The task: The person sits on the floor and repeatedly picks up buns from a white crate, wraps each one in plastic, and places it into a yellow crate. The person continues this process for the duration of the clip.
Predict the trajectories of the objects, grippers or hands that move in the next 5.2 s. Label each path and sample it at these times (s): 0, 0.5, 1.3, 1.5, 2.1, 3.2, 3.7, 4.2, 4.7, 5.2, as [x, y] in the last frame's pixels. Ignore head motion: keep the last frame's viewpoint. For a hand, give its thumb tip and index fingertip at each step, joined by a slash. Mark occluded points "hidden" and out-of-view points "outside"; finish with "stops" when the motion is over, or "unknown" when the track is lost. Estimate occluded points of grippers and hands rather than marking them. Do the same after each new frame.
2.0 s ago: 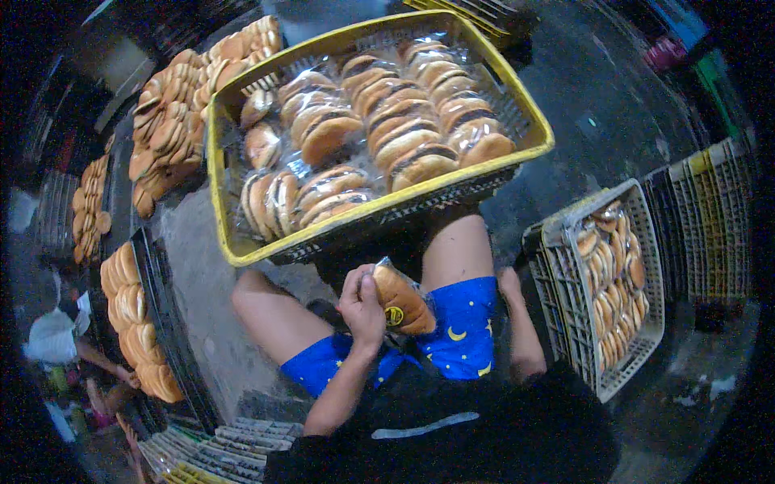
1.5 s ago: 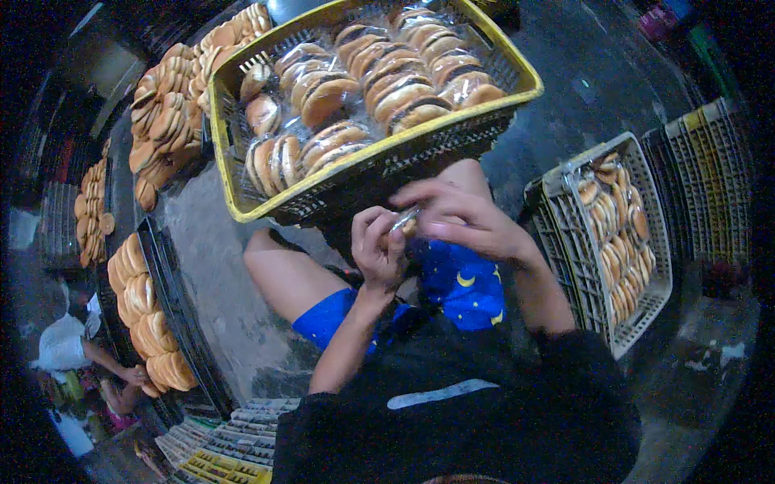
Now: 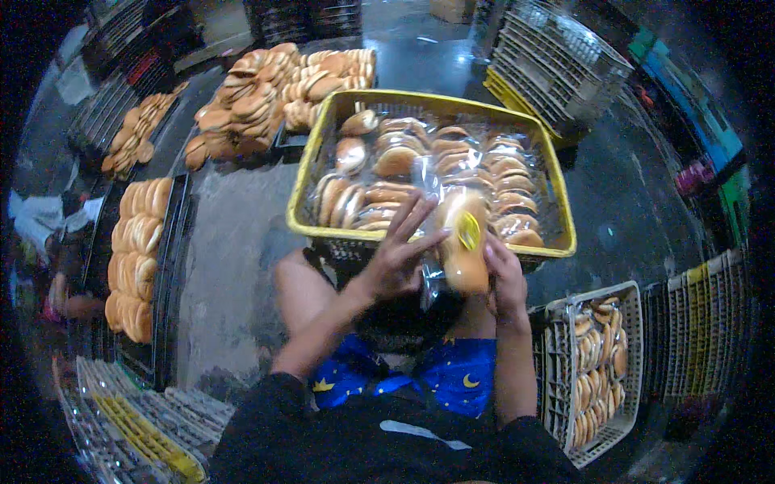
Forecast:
plastic-wrapped bun: [464, 242] [427, 320] [414, 346] [417, 356] [426, 367] [414, 303] [416, 294] [436, 149] [400, 174] [400, 174]
plastic-wrapped bun: [398, 163] [398, 163] [398, 163] [398, 163] [398, 163] [398, 163] [398, 163] [408, 155] [417, 147] [436, 318]
left hand: [429, 257]/[444, 223] [414, 327]/[425, 292] [411, 319]/[407, 305] [402, 322]/[399, 304] [437, 333]/[433, 336] [387, 281]/[397, 284] [397, 286]/[401, 272] [414, 122]/[410, 116] [409, 155]/[407, 137] [442, 349]/[437, 297]
right hand: [487, 244]/[473, 229] [474, 328]/[466, 334] [423, 310]/[423, 302] [413, 318]/[411, 310] [436, 350]/[448, 335] [524, 322]/[507, 326] [412, 271]/[410, 256] [439, 239]/[432, 230] [462, 256]/[443, 244] [468, 312]/[469, 299]

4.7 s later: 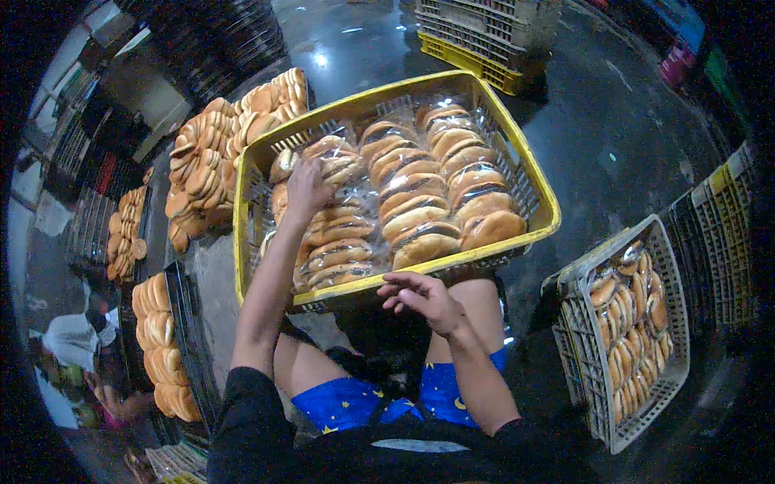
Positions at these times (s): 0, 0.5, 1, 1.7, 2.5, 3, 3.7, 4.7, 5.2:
plastic-wrapped bun: [339, 171] [381, 374] [364, 418] [353, 410] [358, 422] [418, 379] [377, 353] [336, 195] [326, 189]
plastic-wrapped bun: hidden [335, 168] [335, 168] [335, 168] [335, 168] [335, 168] [335, 168] [324, 151] [338, 135]
left hand: [333, 183]/[323, 166] [401, 401]/[382, 348] [363, 416]/[366, 364] [355, 390]/[350, 380] [364, 402]/[373, 405] [387, 365]/[402, 358] [365, 348]/[368, 340] [354, 200]/[347, 184] [322, 168]/[304, 152]
right hand: [403, 291]/[385, 279] [419, 359]/[418, 342] [388, 377]/[384, 378] [356, 388]/[359, 385] [373, 421]/[369, 403] [515, 315]/[528, 310] [500, 337]/[491, 327] [322, 152]/[326, 130] [338, 178]/[349, 149]

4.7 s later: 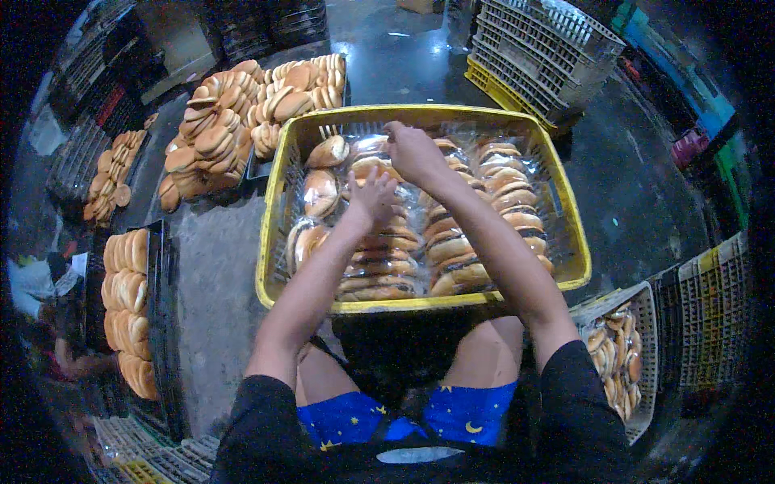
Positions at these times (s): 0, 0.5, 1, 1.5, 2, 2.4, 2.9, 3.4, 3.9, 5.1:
plastic-wrapped bun: [375, 150] [408, 140] [436, 385] [417, 407] [417, 417] [403, 429] [464, 402] [439, 372] [457, 385] hidden
plastic-wrapped bun: hidden [374, 153] [374, 153] [374, 153] [374, 153] [374, 153] [374, 153] [374, 153] [374, 153] [437, 182]
left hand: [395, 210]/[389, 191] [411, 173]/[380, 147] [424, 427]/[418, 368] [406, 441]/[407, 388] [415, 416]/[407, 406] [396, 426]/[394, 423] [463, 403]/[463, 389] [420, 354]/[423, 351] [457, 400]/[452, 381] [407, 185]/[415, 169]
right hand: [387, 152]/[394, 130] [414, 187]/[431, 160] [483, 373]/[481, 379] [429, 409]/[423, 396] [421, 412]/[421, 400] [419, 426]/[413, 418] [481, 405]/[491, 379] [501, 380]/[507, 381] [478, 400]/[469, 382] [487, 232]/[459, 233]

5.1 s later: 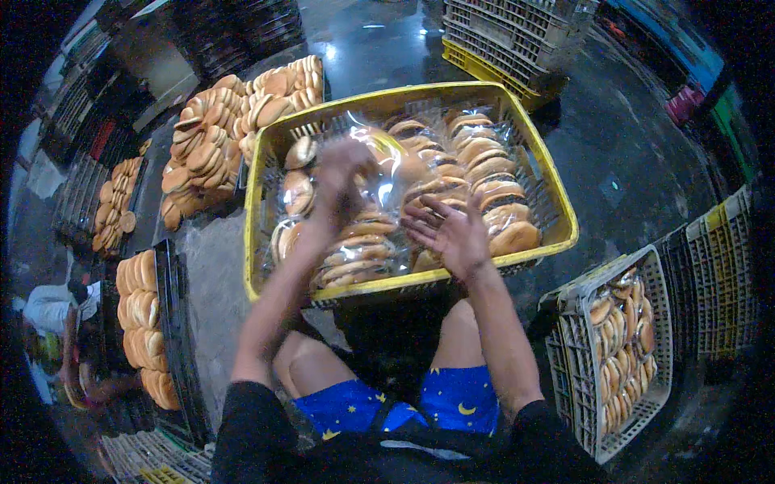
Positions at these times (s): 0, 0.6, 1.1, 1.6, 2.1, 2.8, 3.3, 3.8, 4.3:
plastic-wrapped bun: [390, 167] [432, 361] [388, 401] [407, 415] [397, 435] [447, 365] [415, 350] [420, 347] [338, 147]
left hand: [359, 174]/[361, 158] [395, 402]/[374, 342] [385, 415]/[381, 390] [392, 389]/[383, 374] [396, 409]/[401, 407] [419, 361]/[420, 346] [403, 366]/[400, 348] [402, 360]/[403, 338] [398, 176]/[382, 159]
right hand: [441, 208]/[419, 214] [450, 383]/[450, 385] [403, 385]/[402, 366] [398, 384]/[400, 379] [409, 425]/[403, 408] [500, 337]/[510, 337] [513, 355]/[508, 348] [408, 319]/[404, 312] [456, 335]/[443, 318]

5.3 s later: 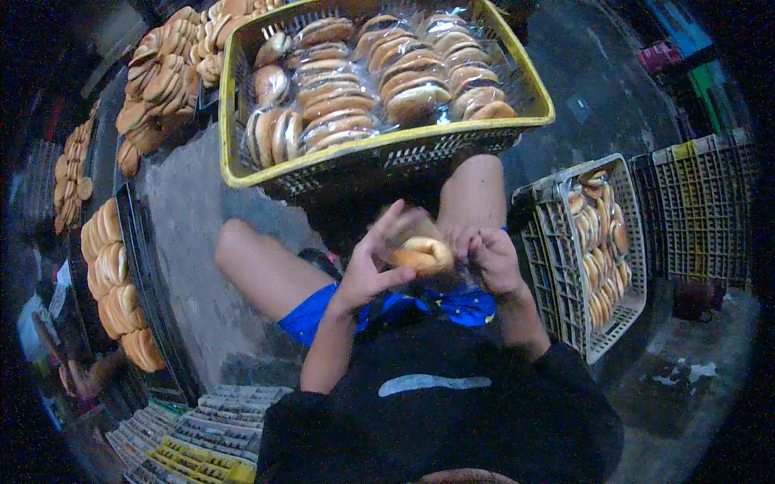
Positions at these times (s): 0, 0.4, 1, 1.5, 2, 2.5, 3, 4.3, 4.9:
plastic-wrapped bun: [423, 255] [403, 265] [423, 300] [409, 298] [451, 224] [421, 223] [438, 233] [411, 124] [411, 124]
plastic-wrapped bun: [418, 103] [418, 103] [418, 103] [418, 103] [418, 103] [418, 103] [418, 103] [416, 229] [415, 273]
left hand: [412, 270]/[405, 215] [410, 265]/[401, 241] [399, 259]/[392, 254] [406, 269]/[408, 272] [433, 204]/[428, 201] [400, 208]/[404, 204] [431, 231]/[427, 214] [409, 222]/[394, 173] [421, 272]/[415, 229]
right hand: [468, 236]/[456, 246] [426, 236]/[420, 226] [412, 255]/[409, 249] [422, 289]/[422, 274] [486, 228]/[494, 230] [502, 244]/[502, 246] [427, 208]/[424, 200] [461, 223]/[454, 204] [432, 225]/[416, 231]

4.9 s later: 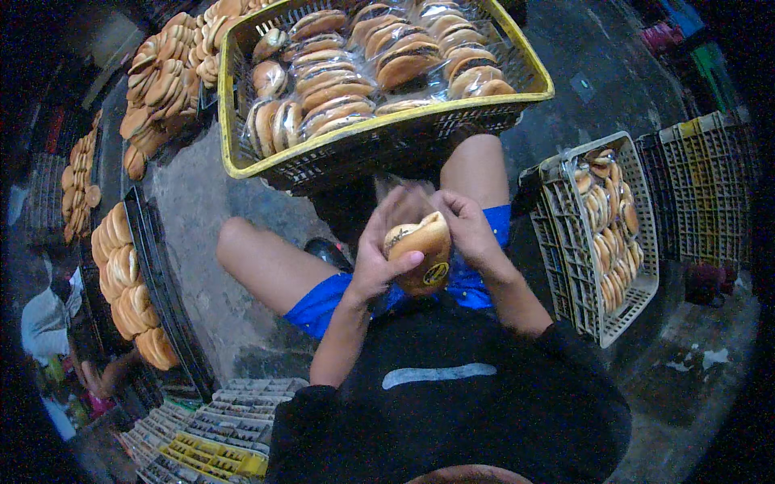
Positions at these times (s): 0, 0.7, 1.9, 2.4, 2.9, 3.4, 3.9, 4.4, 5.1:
plastic-wrapped bun: [419, 254] [436, 273] [434, 206] [445, 199] [409, 134] [409, 88] stops
plastic-wrapped bun: [408, 68] [408, 68] [408, 68] [408, 68] [408, 68] [414, 54] [460, 179] [419, 261] [423, 254]
left hand: [422, 250]/[415, 207] [408, 235]/[402, 225] [419, 170]/[417, 173] [451, 195]/[444, 177] [397, 96]/[401, 103] [431, 57]/[424, 31] [415, 191]/[403, 143] [392, 241]/[405, 201] [415, 230]/[409, 217]
right hand: [432, 203]/[417, 211] [416, 223]/[413, 217] [481, 252]/[486, 255] [490, 196]/[475, 190] [426, 143]/[418, 143] [530, 166]/[507, 167] [490, 196]/[482, 168] [448, 215]/[438, 229] [425, 222]/[420, 216]

